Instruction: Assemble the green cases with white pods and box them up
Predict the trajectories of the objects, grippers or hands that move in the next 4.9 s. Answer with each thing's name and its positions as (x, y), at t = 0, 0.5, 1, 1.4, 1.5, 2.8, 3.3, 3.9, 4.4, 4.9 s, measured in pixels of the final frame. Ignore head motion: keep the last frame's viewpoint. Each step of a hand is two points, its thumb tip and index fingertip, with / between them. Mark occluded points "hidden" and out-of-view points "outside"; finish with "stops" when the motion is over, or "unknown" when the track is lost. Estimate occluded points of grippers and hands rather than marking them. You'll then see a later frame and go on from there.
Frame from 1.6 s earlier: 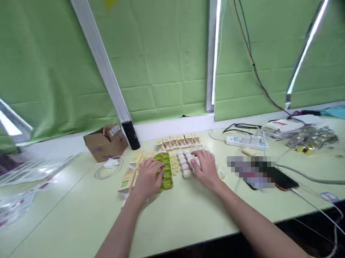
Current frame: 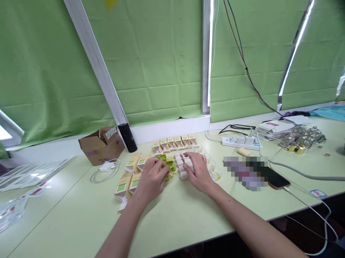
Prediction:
green case shell: (170, 166) (177, 160) (178, 165) (178, 165) (179, 165) (176, 165) (177, 165) (178, 167) stops
left hand: (166, 171)/(169, 174) (169, 166)/(175, 165) (173, 170)/(177, 170) (172, 172)/(177, 170) (173, 171)/(176, 166) (175, 167)/(173, 167) (174, 166)/(174, 174) (171, 164)/(174, 175) (172, 167)/(174, 172) (171, 167)/(170, 165)
right hand: (186, 164)/(183, 156) (181, 169)/(179, 156) (184, 170)/(180, 159) (182, 170)/(180, 160) (183, 170)/(180, 160) (184, 171)/(179, 159) (182, 172)/(178, 155) stops

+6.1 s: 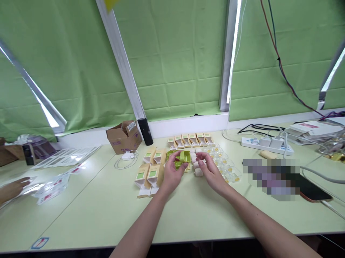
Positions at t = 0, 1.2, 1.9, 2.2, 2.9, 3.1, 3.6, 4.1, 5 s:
green case shell: (185, 156) (171, 152) (170, 151) (171, 152) (179, 155) (180, 155) (182, 156) (185, 159) (187, 162)
small yellow ring: hidden hidden hidden (189, 164) (195, 160) (195, 161) (197, 158) (196, 159) (190, 162)
left hand: (188, 161)/(183, 152) (175, 157)/(169, 150) (174, 156)/(169, 150) (174, 156)/(169, 150) (183, 161)/(177, 151) (184, 161)/(178, 152) (185, 161)/(179, 152) (189, 165)/(184, 154) (192, 170)/(186, 156)
right hand: (200, 161)/(196, 155) (190, 169)/(188, 172) (193, 164)/(190, 166) (195, 165)/(190, 167) (197, 160)/(199, 160) (197, 160)/(200, 159) (196, 159)/(197, 155) (195, 159)/(196, 154) (195, 162)/(191, 161)

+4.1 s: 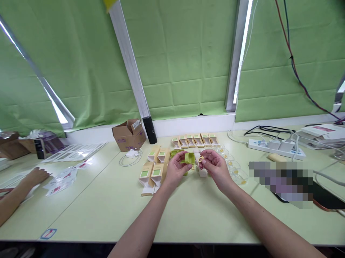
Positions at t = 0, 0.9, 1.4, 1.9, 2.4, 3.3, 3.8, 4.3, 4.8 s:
left hand: (193, 165)/(188, 153) (197, 170)/(191, 155) (197, 171)/(191, 156) (198, 173)/(192, 158) (196, 170)/(190, 157) (191, 161)/(190, 164) stops
right hand: (200, 159)/(201, 154) (199, 162)/(195, 161) (198, 162)/(194, 161) (198, 163)/(194, 166) (200, 165)/(197, 159) (198, 166)/(194, 156) stops

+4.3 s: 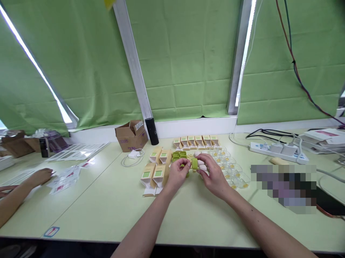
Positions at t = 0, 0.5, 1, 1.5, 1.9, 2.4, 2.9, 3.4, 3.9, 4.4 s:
left hand: (194, 162)/(191, 166) (193, 162)/(190, 166) (193, 162)/(190, 166) (190, 160)/(188, 163) (195, 169)/(195, 156) stops
right hand: (199, 169)/(196, 158) (200, 168)/(196, 158) (200, 168)/(196, 158) (201, 168)/(197, 157) (202, 169)/(196, 156) (200, 169)/(197, 161) (200, 170)/(193, 164) (201, 170)/(193, 164) (203, 170)/(193, 166) (202, 169)/(193, 162)

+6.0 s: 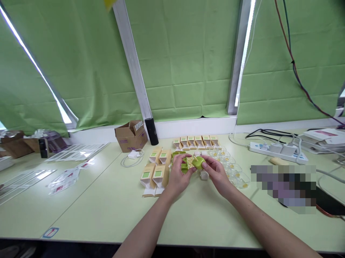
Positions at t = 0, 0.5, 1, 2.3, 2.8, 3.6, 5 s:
green case shell: (198, 162) (196, 162) (182, 154) (183, 156) (189, 159) (192, 161) (194, 163)
white pod: (204, 176) (204, 176) (204, 175) (206, 159) (204, 160) (199, 163) (199, 163)
left hand: (194, 167)/(191, 158) (196, 168)/(195, 156) (180, 156)/(180, 150) (180, 158)/(182, 151) (188, 160)/(188, 153) (194, 163)/(190, 157) (200, 169)/(194, 156)
right hand: (202, 163)/(198, 158) (208, 156)/(200, 158) (206, 168)/(204, 168) (209, 160)/(207, 154) (203, 163)/(201, 152) (198, 163)/(196, 158) (197, 163)/(197, 161)

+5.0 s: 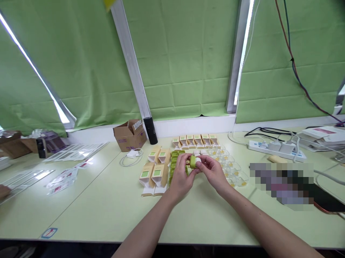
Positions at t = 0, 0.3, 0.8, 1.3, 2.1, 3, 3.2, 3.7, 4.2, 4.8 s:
left hand: (198, 168)/(193, 155) (197, 164)/(192, 152) (197, 166)/(197, 157) (196, 165)/(195, 156) (196, 163)/(195, 156) (199, 165)/(196, 157) (198, 165)/(196, 157) (198, 165)/(197, 157) (189, 159)/(193, 155) (194, 165)/(190, 154)
right hand: (196, 162)/(196, 160) (198, 161)/(195, 159) (197, 168)/(191, 159) (198, 168)/(191, 161) (200, 168)/(191, 160) (198, 168)/(192, 157) (198, 169)/(192, 157) (198, 168)/(192, 157) (197, 164)/(202, 156) (202, 157)/(200, 156)

